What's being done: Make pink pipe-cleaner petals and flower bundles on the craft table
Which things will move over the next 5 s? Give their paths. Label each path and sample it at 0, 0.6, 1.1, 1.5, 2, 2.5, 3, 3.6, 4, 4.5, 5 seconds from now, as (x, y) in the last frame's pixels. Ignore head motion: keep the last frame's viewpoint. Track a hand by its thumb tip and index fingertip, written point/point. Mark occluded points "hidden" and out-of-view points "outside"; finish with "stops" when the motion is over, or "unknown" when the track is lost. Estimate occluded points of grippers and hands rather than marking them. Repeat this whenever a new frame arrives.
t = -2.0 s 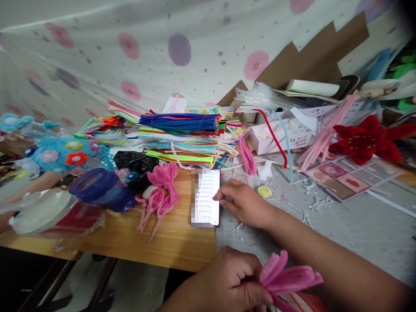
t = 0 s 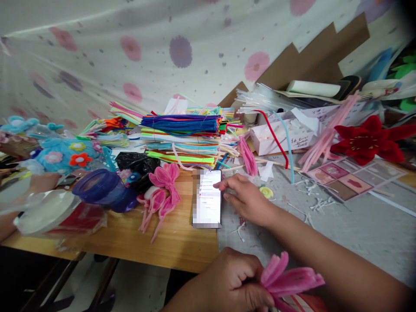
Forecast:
left hand: (278, 302)/(276, 309) (278, 302)/(276, 308) (279, 302)/(278, 311) (278, 302)/(278, 310) (279, 302)/(278, 310) (278, 302)/(277, 305) (277, 300)/(277, 305) (276, 299)/(271, 309) (277, 297)/(271, 308) (278, 298)/(269, 306) (279, 300)/(265, 308)
right hand: (227, 195)/(220, 192) (226, 196)/(218, 190) (222, 205)/(217, 204) (224, 199)/(217, 195) (222, 203)/(214, 196) (217, 205)/(210, 197) (213, 202)/(211, 202) (221, 196)/(216, 195) (220, 201)/(215, 201) (202, 219)/(196, 208) (223, 207)/(222, 212)

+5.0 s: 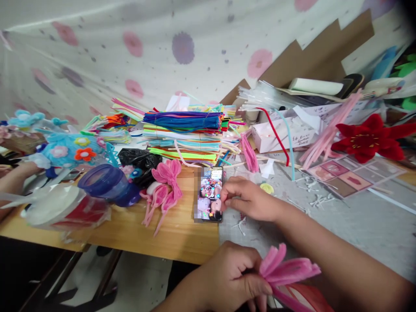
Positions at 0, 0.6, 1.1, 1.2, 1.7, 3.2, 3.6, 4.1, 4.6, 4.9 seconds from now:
left hand: (277, 287)/(265, 296) (279, 286)/(267, 296) (279, 286)/(270, 295) (280, 286)/(269, 294) (278, 286)/(267, 295) (275, 286)/(266, 297) (277, 287)/(268, 296) (273, 286)/(265, 297) (275, 291)/(273, 295) (274, 288)/(276, 292)
right hand: (224, 201)/(224, 207) (220, 199)/(212, 195) (219, 197)/(211, 193) (225, 191)/(220, 190) (222, 209)/(222, 214) (230, 179)/(224, 175) (220, 186)/(213, 180) (219, 190)/(214, 190) (225, 182)/(219, 178) (231, 174)/(226, 171)

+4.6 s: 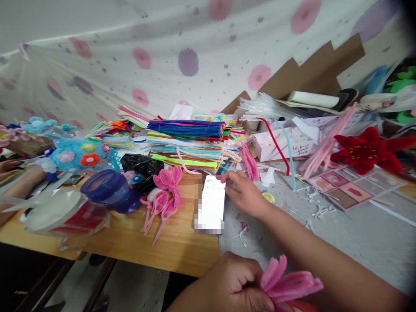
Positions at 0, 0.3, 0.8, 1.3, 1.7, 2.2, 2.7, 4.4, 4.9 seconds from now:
pink pipe-cleaner petal bundle: (278, 285) (278, 285) (279, 286) (277, 285) (279, 287) (280, 287) (281, 286) (282, 285) (280, 183)
left hand: (279, 307)/outside (278, 304)/(280, 310) (277, 305)/(280, 311) (278, 306)/(275, 308) (277, 305)/outside (284, 303)/(272, 311) (283, 303)/outside (289, 309)/(273, 311) (284, 193)/(281, 210)
right hand: (227, 190)/(220, 186) (232, 182)/(228, 179) (227, 187)/(222, 183) (204, 220)/(200, 211) (212, 219)/(205, 215) (218, 209)/(215, 212) (219, 235)/(213, 237) (246, 203)/(241, 206) unknown

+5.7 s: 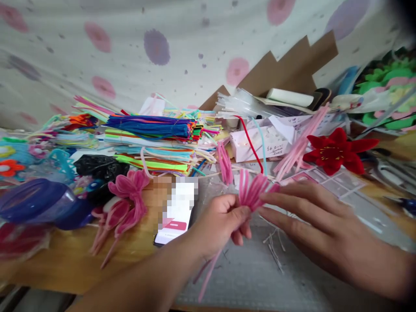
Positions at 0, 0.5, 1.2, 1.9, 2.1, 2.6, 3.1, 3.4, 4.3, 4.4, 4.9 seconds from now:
pink pipe-cleaner petal bundle: (250, 198) (241, 255) (219, 273) (312, 176) (300, 222) (298, 251) (308, 258) (309, 267) (335, 287) (330, 284) (313, 283)
left hand: (252, 205)/(247, 217) (275, 234)/(262, 251) (277, 254)/(266, 257) (314, 222)/(308, 217) (316, 198)/(317, 203) (307, 220)/(305, 232) (340, 261)/(324, 259) (335, 254)/(332, 265) (337, 264)/(325, 277) (333, 254)/(311, 275) (346, 271)/(320, 267)
right hand: (287, 228)/(261, 217) (267, 241)/(242, 220) (285, 254)/(254, 234) (342, 196)/(330, 183) (301, 211)/(287, 195) (327, 226)/(300, 215) (336, 245)/(323, 239) (342, 256)/(320, 248) (405, 288)/(357, 268) (412, 292)/(355, 266) (375, 296)/(335, 268)

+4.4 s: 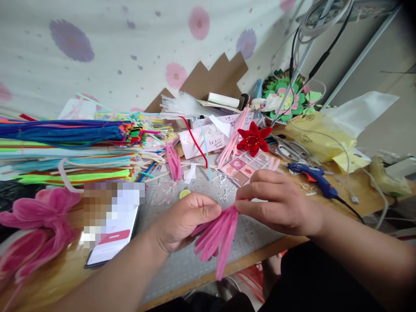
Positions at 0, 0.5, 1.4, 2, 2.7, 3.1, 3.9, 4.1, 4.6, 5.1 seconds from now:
pink pipe-cleaner petal bundle: (222, 228) (216, 233) (225, 217) (218, 221) (220, 251) (228, 214) (224, 236) (222, 230) (221, 222) (220, 229)
left hand: (225, 207)/(218, 228) (232, 216)/(226, 222) (223, 218)/(216, 233) (227, 209)/(222, 220) (233, 237)/(226, 237) (225, 221)/(219, 233) (233, 222)/(226, 226) (231, 217)/(224, 226) (228, 213)/(224, 224) (228, 216)/(221, 228)
right hand: (253, 212)/(237, 211) (241, 223)/(231, 217) (234, 214)/(231, 220) (244, 208)/(238, 193) (247, 249)/(226, 237) (226, 210)/(230, 218) (243, 225)/(228, 220) (236, 215)/(232, 220) (247, 196)/(237, 198) (231, 212)/(232, 220)

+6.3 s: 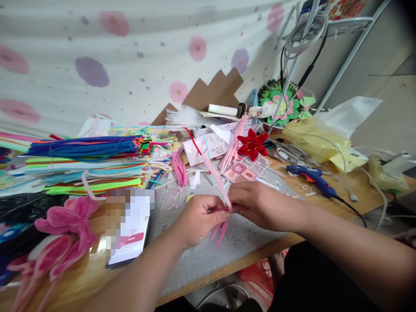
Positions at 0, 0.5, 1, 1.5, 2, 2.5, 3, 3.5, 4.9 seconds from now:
pink pipe-cleaner petal bundle: (223, 221) (216, 208) (200, 193) (205, 196) (209, 198) (219, 199) (221, 196) (240, 215) (228, 238)
left hand: (228, 214)/(227, 220) (216, 195)/(215, 207) (200, 180)/(201, 185) (212, 188)/(212, 196) (229, 202)/(224, 209) (229, 204)/(229, 207) (224, 211)/(229, 199) (239, 208)/(240, 218) (228, 223)/(233, 228)
right hand: (231, 208)/(230, 214) (223, 192)/(223, 197) (215, 208)/(216, 215) (217, 192)/(214, 198) (223, 201)/(222, 206) (228, 192)/(232, 199) (233, 188)/(233, 200) (243, 200)/(244, 211) (215, 201)/(208, 215)

